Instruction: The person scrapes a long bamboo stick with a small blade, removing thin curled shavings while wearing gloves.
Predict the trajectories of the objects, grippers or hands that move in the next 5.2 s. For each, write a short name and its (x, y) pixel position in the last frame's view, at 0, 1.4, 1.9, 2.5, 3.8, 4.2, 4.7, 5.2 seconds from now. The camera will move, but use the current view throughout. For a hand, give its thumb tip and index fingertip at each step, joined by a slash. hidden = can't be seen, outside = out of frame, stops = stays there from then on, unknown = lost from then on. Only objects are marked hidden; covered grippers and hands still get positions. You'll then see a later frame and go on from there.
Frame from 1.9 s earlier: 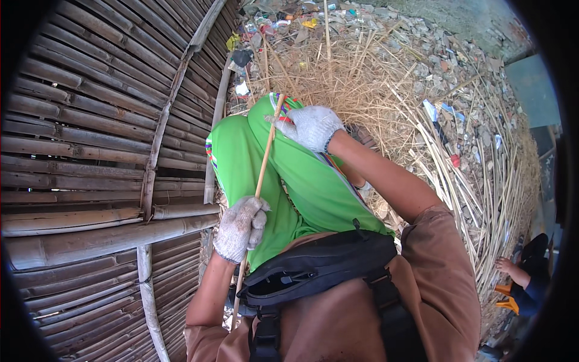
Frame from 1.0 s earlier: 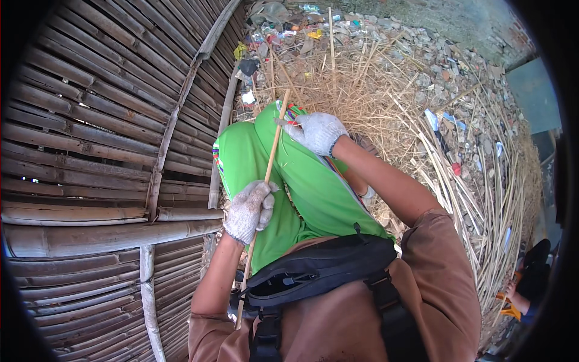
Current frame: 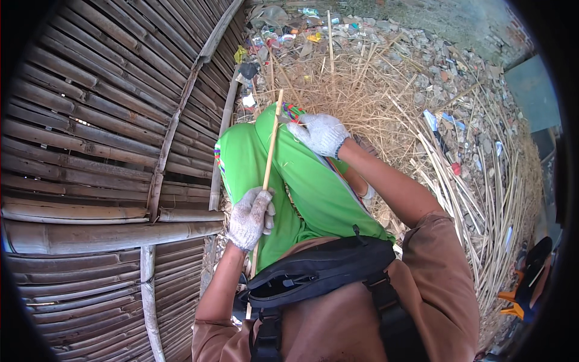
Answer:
long thin bamboo stick: (264, 192) (261, 196) (250, 226) (268, 199) (269, 200) (267, 205) (250, 232) (266, 196)
small red-handled knife: (295, 120) (290, 127) (296, 118) (293, 128) (297, 127) (291, 130) (324, 102) (299, 126)
left hand: (267, 194)/(272, 195) (262, 197)/(269, 200) (249, 234)/(256, 235) (270, 200)/(278, 204) (267, 202)/(275, 202) (264, 211)/(275, 212) (249, 250)/(259, 247) (266, 201)/(273, 199)
right hand: (289, 127)/(303, 130) (282, 132)/(301, 136) (288, 126)/(301, 130) (285, 135)/(307, 137) (291, 134)/(307, 135) (283, 135)/(306, 139) (310, 104)/(323, 112) (293, 132)/(308, 134)

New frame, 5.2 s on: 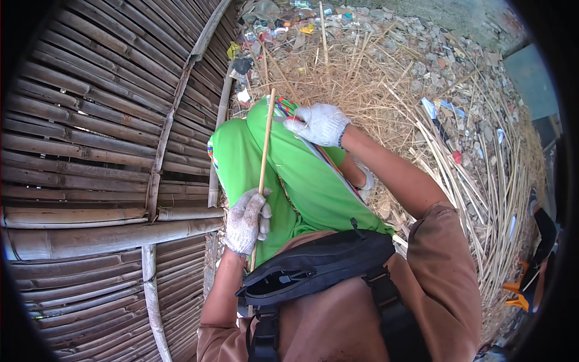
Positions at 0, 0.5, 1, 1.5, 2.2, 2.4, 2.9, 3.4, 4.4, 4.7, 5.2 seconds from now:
long thin bamboo stick: (261, 190) (264, 199) (258, 211) (261, 205) (239, 182) (237, 178) (263, 146) (278, 133) (282, 149) (281, 165) (291, 156)
small red-handled knife: (291, 118) (285, 120) (297, 109) (289, 117) (366, 99) (369, 104) (339, 81) (298, 96) (322, 78) (385, 38) (317, 105)
left hand: (260, 195)/(268, 193) (262, 209)/(269, 208) (254, 222)/(266, 221) (258, 216)/(266, 215) (238, 195)/(247, 188) (235, 185)/(246, 178) (265, 161)/(269, 157) (273, 145)/(281, 142) (279, 164)/(281, 159) (277, 182)/(285, 181) (284, 177)/(288, 168)
right hand: (285, 124)/(302, 126) (274, 126)/(299, 130) (286, 113)/(301, 119) (279, 121)/(301, 128) (356, 99)/(364, 99) (363, 102)/(368, 110) (335, 86)/(345, 92) (293, 103)/(306, 102) (311, 87)/(330, 89) (370, 33)/(379, 46) (313, 113)/(327, 112)

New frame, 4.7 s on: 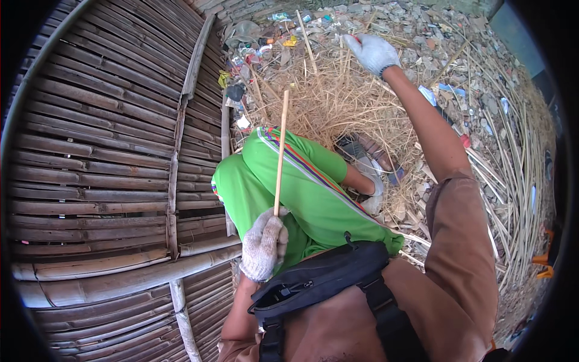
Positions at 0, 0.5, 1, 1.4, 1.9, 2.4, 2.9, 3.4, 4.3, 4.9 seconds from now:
long thin bamboo stick: (277, 199) (284, 189) (289, 201) (282, 198) (282, 206) (279, 196) (287, 204) (278, 200) stops
small red-handled knife: (356, 39) (301, 131) (340, 62) (296, 147) (301, 99) (291, 150) (322, 64) (286, 163) (285, 131) (288, 76)
left hand: (275, 217)/(284, 213) (281, 210)/(284, 200) (284, 225)/(286, 220) (280, 217)/(284, 211) (281, 224)/(286, 220) (279, 218)/(284, 215) (283, 226)/(289, 224) (278, 221)/(286, 220) (274, 215)/(284, 211) (276, 222)/(290, 224)
right hand: (338, 39)/(353, 48) (297, 141)/(313, 135) (322, 70)/(341, 76) (293, 153)/(310, 148) (298, 103)/(318, 102) (291, 157)/(310, 151) (307, 72)/(333, 79) (282, 171)/(306, 160) (281, 141)/(300, 136) (287, 87)/(309, 84)

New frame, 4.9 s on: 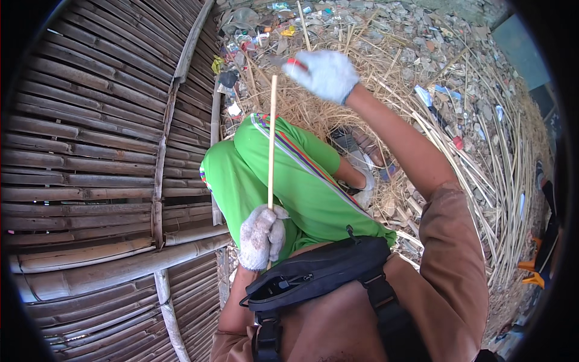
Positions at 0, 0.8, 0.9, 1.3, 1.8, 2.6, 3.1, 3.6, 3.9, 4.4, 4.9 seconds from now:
long thin bamboo stick: (271, 186) (274, 195) (276, 194) (269, 188) (255, 182) (253, 207) (252, 215) (258, 223) (256, 213) (258, 245) (258, 210)
small red-handled knife: (292, 62) (291, 83) (311, 54) (285, 79) (319, 49) (270, 140) (273, 139) (271, 139) (268, 141) (271, 132) (272, 136)
left hand: (270, 211)/(283, 214) (273, 217)/(286, 220) (273, 218)/(286, 221) (264, 214)/(282, 215) (252, 189)/(259, 184) (253, 181)/(266, 185) (251, 197)/(263, 202) (257, 230)/(269, 233) (256, 217)/(268, 220) (257, 257)/(266, 258) (257, 216)/(264, 214)
right hand: (290, 72)/(312, 71) (288, 91)/(307, 89) (298, 64)/(315, 66) (268, 91)/(274, 104) (301, 49)/(317, 51) (272, 146)/(282, 137) (269, 145)/(286, 138) (266, 148)/(283, 141) (259, 148)/(282, 142) (261, 141)/(282, 139) (266, 142)/(280, 133)

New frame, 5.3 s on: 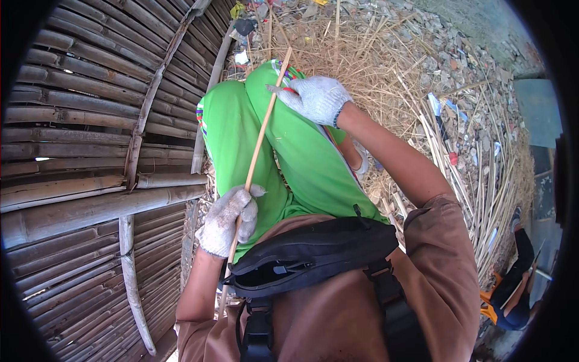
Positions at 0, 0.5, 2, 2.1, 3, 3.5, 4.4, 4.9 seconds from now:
long thin bamboo stick: (250, 176) (256, 168) (259, 160) (258, 160) (248, 175) (249, 184) (251, 168) (243, 204)
left hand: (245, 189)/(260, 190) (253, 186)/(258, 186) (260, 170)/(266, 174) (259, 172)/(266, 177) (247, 189)/(254, 194) (247, 201)/(253, 203) (250, 175)/(260, 185) (237, 231)/(245, 234)

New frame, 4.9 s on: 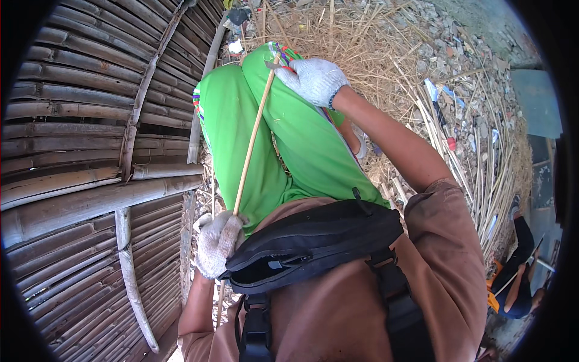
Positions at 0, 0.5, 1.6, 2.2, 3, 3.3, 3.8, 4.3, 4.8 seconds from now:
long thin bamboo stick: (241, 188) (242, 165) (243, 159) (236, 195) (241, 169) (238, 186) (241, 167) (241, 170) (238, 183)
left hand: (236, 216)/(243, 220) (241, 176)/(241, 173) (239, 161)/(252, 171) (232, 209)/(243, 213) (246, 155)/(252, 153) (242, 182)/(251, 180) (247, 157)/(252, 156) (245, 160)/(250, 159) (243, 178)/(245, 174)

